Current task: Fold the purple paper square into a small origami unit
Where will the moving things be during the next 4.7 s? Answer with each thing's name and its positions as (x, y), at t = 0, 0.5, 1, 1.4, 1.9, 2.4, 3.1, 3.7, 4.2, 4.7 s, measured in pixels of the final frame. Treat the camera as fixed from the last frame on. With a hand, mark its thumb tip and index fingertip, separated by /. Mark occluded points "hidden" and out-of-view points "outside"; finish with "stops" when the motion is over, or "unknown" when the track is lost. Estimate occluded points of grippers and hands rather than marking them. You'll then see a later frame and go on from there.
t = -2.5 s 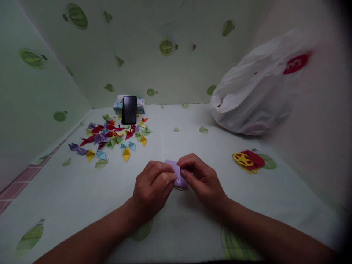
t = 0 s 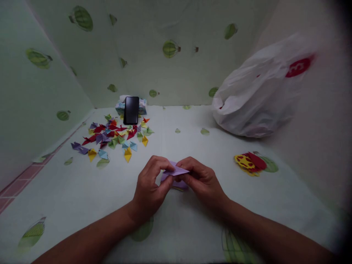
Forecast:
left hand: (171, 174)/(175, 172) (172, 174)/(175, 169) (172, 173)/(174, 169) (172, 174)/(173, 172) (174, 173)/(174, 175) (178, 175)/(176, 173) (172, 169)/(171, 169) (174, 170)/(172, 165) (174, 169)/(173, 170) (173, 167)/(172, 168)
right hand: (178, 174)/(178, 177) (179, 173)/(178, 177) (180, 174)/(178, 178) (180, 173)/(178, 177) (179, 175)/(176, 168) (182, 171)/(184, 172) (182, 171)/(182, 173) (182, 169)/(182, 174) stops

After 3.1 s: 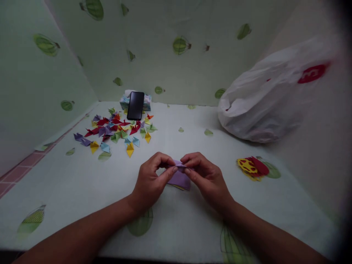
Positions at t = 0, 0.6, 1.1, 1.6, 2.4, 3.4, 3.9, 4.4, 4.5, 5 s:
right hand: (185, 170)/(185, 171) (186, 168)/(186, 172) (186, 169)/(187, 174) (187, 167)/(188, 172) (186, 168)/(188, 174) (187, 164)/(183, 167) (183, 167)/(183, 166) (178, 172)/(182, 175) (178, 172)/(182, 177) (184, 170)/(183, 172)

